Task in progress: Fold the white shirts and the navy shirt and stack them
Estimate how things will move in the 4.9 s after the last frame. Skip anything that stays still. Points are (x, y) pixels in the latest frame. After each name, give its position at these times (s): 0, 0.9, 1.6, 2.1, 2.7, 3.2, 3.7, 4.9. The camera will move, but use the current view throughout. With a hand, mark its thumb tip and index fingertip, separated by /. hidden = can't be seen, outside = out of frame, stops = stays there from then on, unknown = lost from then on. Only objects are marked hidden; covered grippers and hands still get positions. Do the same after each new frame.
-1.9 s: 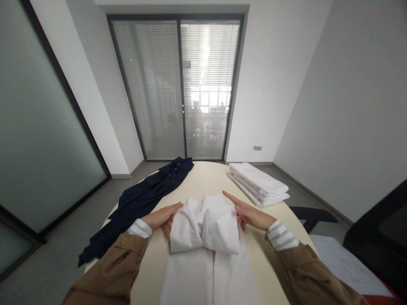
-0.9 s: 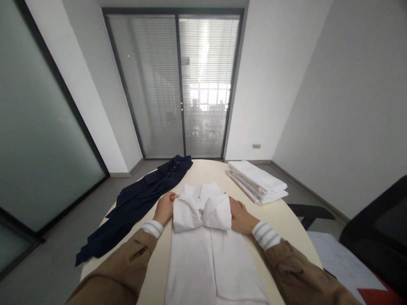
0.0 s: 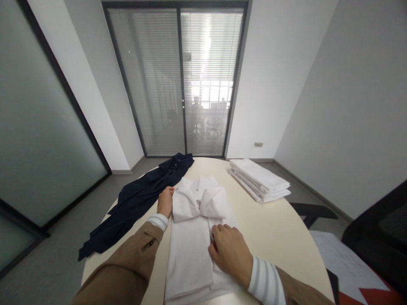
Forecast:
white shirt: (201, 233) (201, 235) (199, 239) (200, 237) (207, 232) stops
left hand: (175, 194)/(176, 191) (180, 187)/(184, 188) (180, 199)/(175, 202) (182, 188)/(179, 184) (186, 183)/(183, 187) (189, 183)/(186, 183) (191, 184)/(187, 179) (188, 193)/(185, 182)
right hand: (215, 244)/(214, 240) (222, 209)/(230, 190) (221, 210)/(224, 216) (222, 192)/(221, 192) (225, 187)/(225, 184) (228, 187)/(228, 183) stops

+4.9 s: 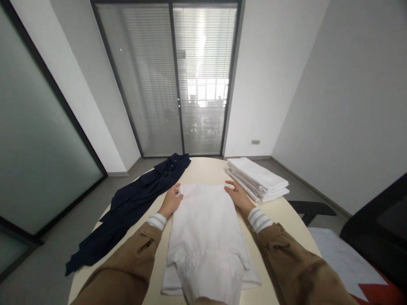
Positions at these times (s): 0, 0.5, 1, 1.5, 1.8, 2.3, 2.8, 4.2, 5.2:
white shirt: (206, 236) (208, 237) (208, 225) (211, 228) (210, 229) (210, 233) (209, 235) (211, 227) (211, 236)
left hand: (184, 196)/(181, 185) (183, 196)/(179, 187) (181, 194)/(178, 189) (183, 203)/(181, 191) (184, 197)/(180, 189) (184, 184)/(183, 183) (184, 183)/(184, 183) (184, 196)/(186, 184) (183, 183)/(180, 179)
right hand: (223, 187)/(225, 183) (224, 192)/(228, 191) (223, 194)/(233, 202) (226, 199)/(232, 200) (230, 206)/(231, 201) (230, 213)/(226, 205) (227, 192)/(233, 198) (224, 183)/(224, 179) (223, 186)/(222, 183)

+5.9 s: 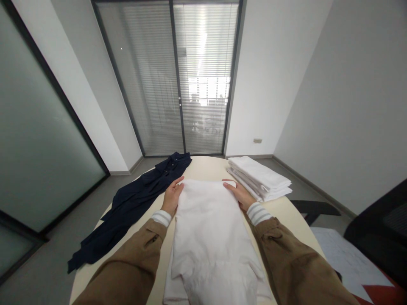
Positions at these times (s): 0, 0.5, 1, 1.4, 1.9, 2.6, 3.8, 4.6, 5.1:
white shirt: (211, 234) (210, 233) (211, 227) (203, 220) (212, 208) stops
left hand: (186, 184)/(184, 177) (187, 184)/(185, 181) (190, 189)/(185, 183) (181, 186)/(177, 181) (193, 196)/(184, 180) (196, 228)/(201, 214) (193, 242)/(195, 229) (184, 212)/(189, 209) (189, 214)/(185, 206)

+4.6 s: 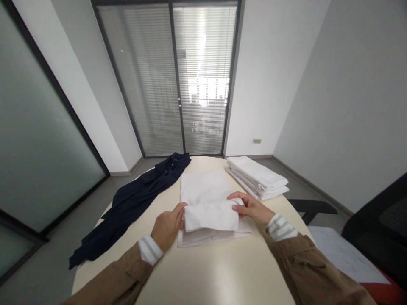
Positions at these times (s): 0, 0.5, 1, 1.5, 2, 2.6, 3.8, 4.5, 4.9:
left hand: (183, 209)/(188, 206) (188, 210)/(184, 203) (191, 209)/(185, 200) (194, 214)/(191, 200) (195, 215)/(195, 214) (199, 223)/(200, 225) (204, 230)/(202, 230) (207, 239)/(200, 238) (206, 239)/(202, 239)
right hand: (233, 207)/(229, 200) (232, 212)/(227, 199) (232, 201)/(230, 196) (230, 214)/(227, 201) (225, 209)/(223, 208) (216, 215)/(215, 214) (210, 241)/(213, 243) (230, 232)/(225, 228) (231, 240)/(222, 234)

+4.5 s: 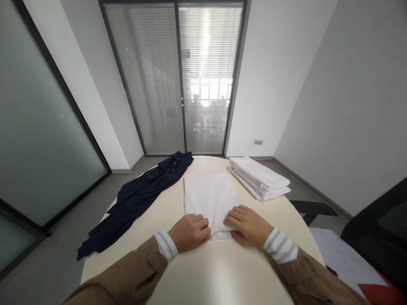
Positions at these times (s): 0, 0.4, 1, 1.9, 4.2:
white shirt: (211, 203) (213, 206) (211, 212) (216, 225) (215, 229)
left hand: (210, 235)/(204, 234) (210, 235)/(206, 235) (187, 193)/(189, 187) (190, 184)/(190, 181) (190, 182)/(187, 188)
right hand: (233, 229)/(228, 225) (234, 236)/(225, 230) (234, 245)/(223, 242) (234, 187)/(231, 182) (234, 184)/(237, 193)

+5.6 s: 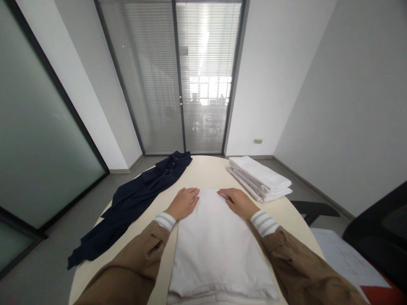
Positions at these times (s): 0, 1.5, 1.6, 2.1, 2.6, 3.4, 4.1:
white shirt: (215, 242) (210, 236) (210, 237) (212, 237) (214, 241) (212, 236) (213, 214)
left hand: (198, 198)/(203, 192) (182, 196)/(184, 194) (183, 198)/(185, 197) (185, 199)/(186, 195) (193, 207)/(191, 196) (198, 212)/(202, 198) (211, 258)/(220, 221)
right hand: (229, 199)/(218, 194) (229, 196)/(227, 194) (229, 198)/(227, 194) (230, 202)/(225, 197) (216, 213)/(210, 197) (214, 211)/(209, 199) (220, 199)/(220, 188)

